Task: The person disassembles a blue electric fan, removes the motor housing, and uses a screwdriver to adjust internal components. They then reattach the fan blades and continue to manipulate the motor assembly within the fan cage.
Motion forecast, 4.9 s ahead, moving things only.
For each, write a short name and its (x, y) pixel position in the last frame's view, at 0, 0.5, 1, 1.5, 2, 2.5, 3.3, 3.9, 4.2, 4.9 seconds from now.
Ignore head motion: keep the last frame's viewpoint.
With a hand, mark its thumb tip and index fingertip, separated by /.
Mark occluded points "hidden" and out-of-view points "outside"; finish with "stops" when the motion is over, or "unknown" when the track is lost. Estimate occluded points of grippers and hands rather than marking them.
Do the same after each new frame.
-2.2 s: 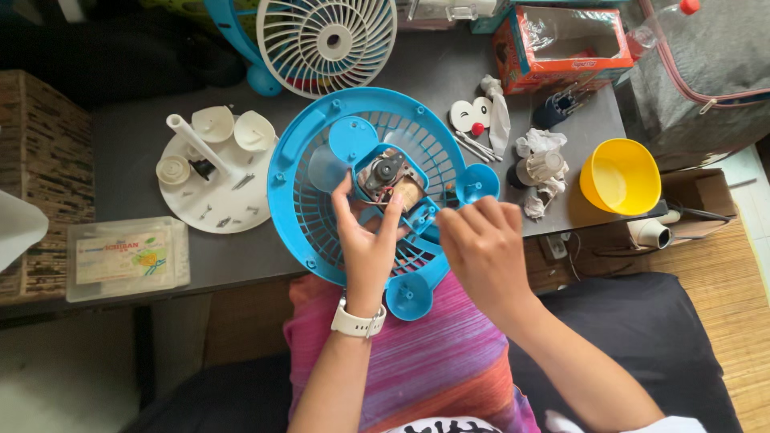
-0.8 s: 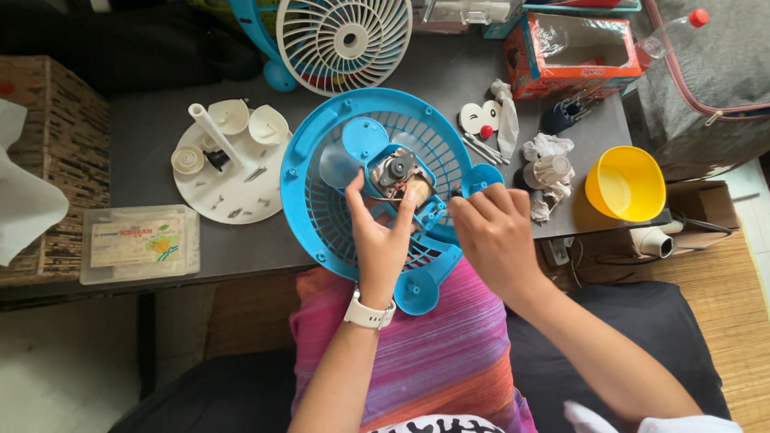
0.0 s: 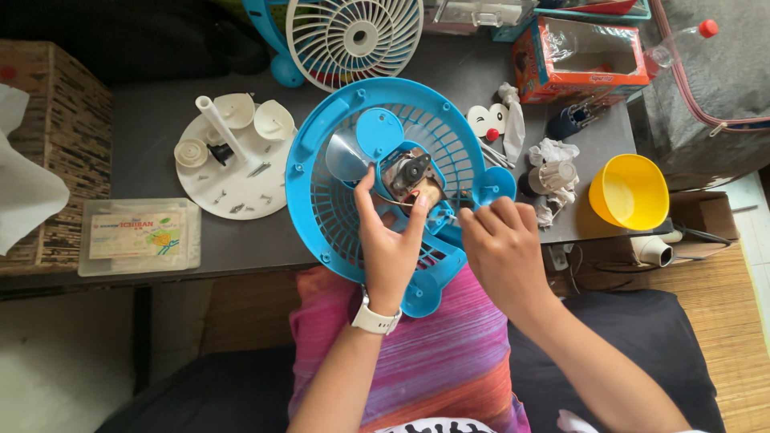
white cotton swab: (455, 218) (450, 218) (472, 211) (461, 214) (454, 218) (451, 221) (449, 218) hidden hidden hidden
right hand: (463, 226)/(462, 215) (459, 238)/(452, 223) (480, 217)/(478, 204) (473, 230)/(467, 211) (466, 232)/(460, 217) (459, 235)/(454, 219) (461, 232)/(453, 216) (455, 241)/(447, 222) (454, 232)/(447, 215) (451, 230)/(447, 216)

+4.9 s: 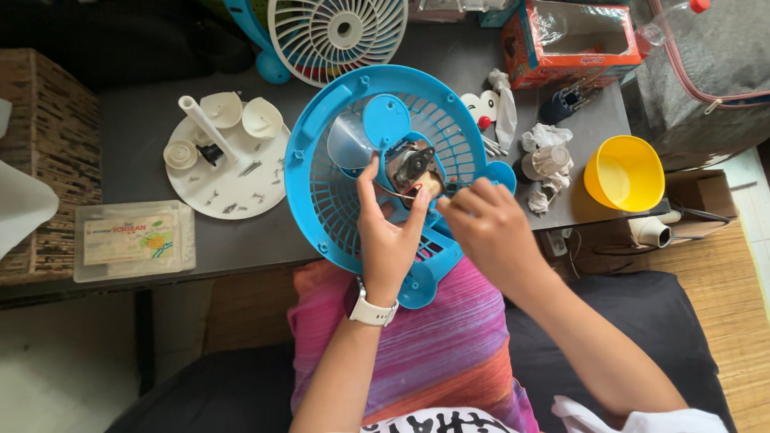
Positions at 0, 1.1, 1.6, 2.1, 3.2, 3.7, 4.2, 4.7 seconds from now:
white cotton swab: hidden (447, 213) (436, 213) (456, 197) (440, 200) (438, 206) (456, 201) (454, 196)
right hand: (447, 220)/(442, 206) (454, 220)/(453, 211) (448, 225)/(443, 212) (460, 207)/(462, 199) (443, 215)/(444, 199) (438, 212)/(442, 207) (450, 204)/(453, 199) (460, 196)/(463, 192)

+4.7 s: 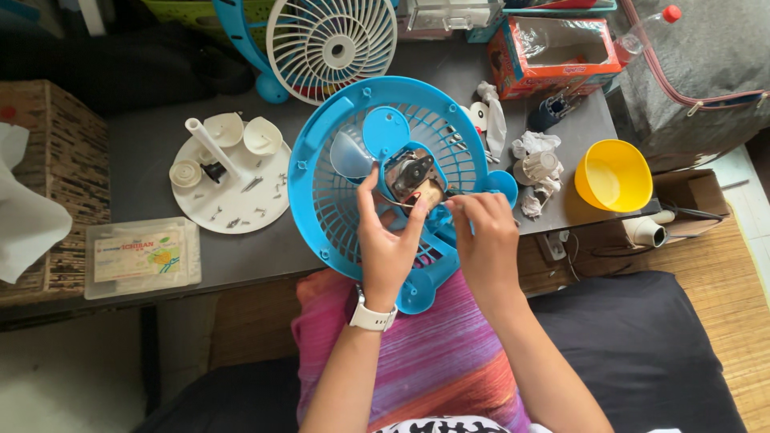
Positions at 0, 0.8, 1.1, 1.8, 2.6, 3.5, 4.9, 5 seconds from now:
blue fan cage with motor: (387, 182) (389, 181) (387, 179) (383, 178) (378, 174) (370, 179) (390, 171) (386, 172)
white cotton swab: (445, 204) (444, 216) (507, 200) hidden hidden hidden hidden hidden
white cotton swab: hidden hidden hidden hidden hidden (467, 141) (636, 189) (630, 193)
left hand: (426, 202)/(383, 165) (424, 199)/(382, 163) (420, 201)/(380, 167) (406, 196)/(371, 162) (402, 197)/(364, 159) (398, 202)/(356, 167) (422, 198)/(382, 159) (419, 195)/(380, 159)
right hand: (451, 203)/(454, 200) (436, 220)/(435, 219) (521, 198)/(511, 200) (606, 204)/(599, 202) (584, 177)/(584, 174) (474, 141)/(475, 140) (623, 189)/(639, 186) (617, 191)/(632, 190)

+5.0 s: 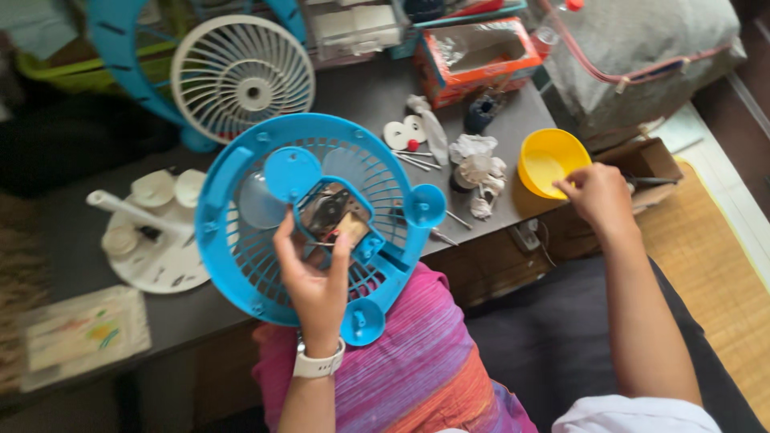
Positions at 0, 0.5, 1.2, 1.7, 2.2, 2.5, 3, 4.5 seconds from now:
white cotton swab: (565, 184) (451, 224) (369, 235) (360, 249) (370, 238) (360, 260) (372, 257) (379, 243)
right hand: (553, 184)/(567, 181) (445, 228)/(439, 216) (370, 245)/(368, 233) (369, 252)/(363, 245) (375, 245)/(375, 237) (362, 271)/(360, 261) (378, 264)/(375, 251) (393, 253)/(385, 241)

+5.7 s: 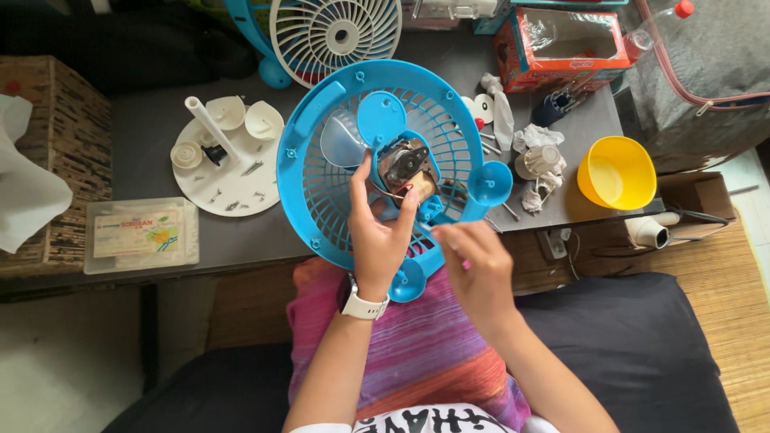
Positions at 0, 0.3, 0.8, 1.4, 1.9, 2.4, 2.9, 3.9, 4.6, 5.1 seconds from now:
blue fan cage with motor: (380, 170) (378, 171) (380, 174) (383, 170) (383, 170) (386, 169) (388, 170) (391, 169) stops
white cotton swab: (433, 230) (437, 224) (429, 228) (510, 192) (447, 188) (450, 178) (447, 178) (448, 174) (445, 150) hidden
left hand: (415, 192)/(372, 149) (411, 190)/(368, 153) (412, 191)/(371, 153) (395, 198)/(367, 156) (410, 202)/(378, 153) (413, 204)/(380, 154) (416, 203)/(384, 154) (414, 204)/(383, 155) (424, 211)/(392, 150) (430, 210)/(397, 151)
right hand: (441, 237)/(438, 231) (446, 231)/(441, 225) (434, 237)/(436, 226) (510, 200)/(514, 186) (463, 213)/(449, 185) (465, 205)/(451, 176) (459, 198)/(450, 181) (468, 202)/(454, 177) (474, 177)/(452, 146) (465, 171)/(435, 153)

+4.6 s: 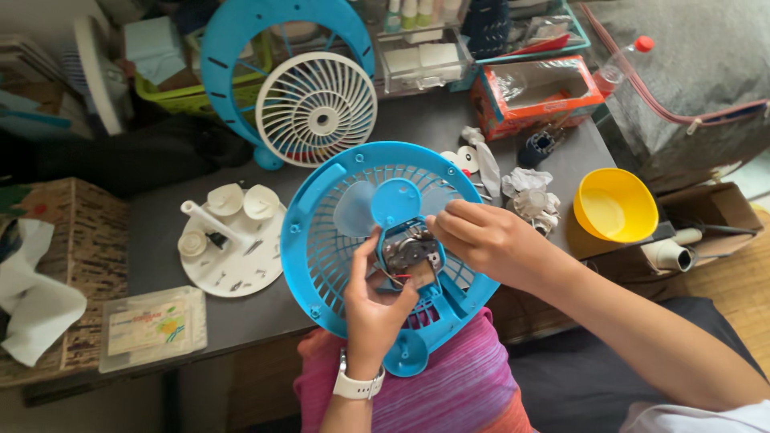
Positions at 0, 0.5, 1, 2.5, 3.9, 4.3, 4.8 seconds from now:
white cotton swab: (427, 225) hidden hidden (560, 183) (620, 195) (639, 222) (627, 221)
right hand: (458, 245)/(432, 221) (450, 240)/(418, 229) (445, 246)/(414, 238) (558, 185)/(542, 185) (629, 203)/(624, 195) (649, 233)/(650, 226) (627, 223)/(627, 222)

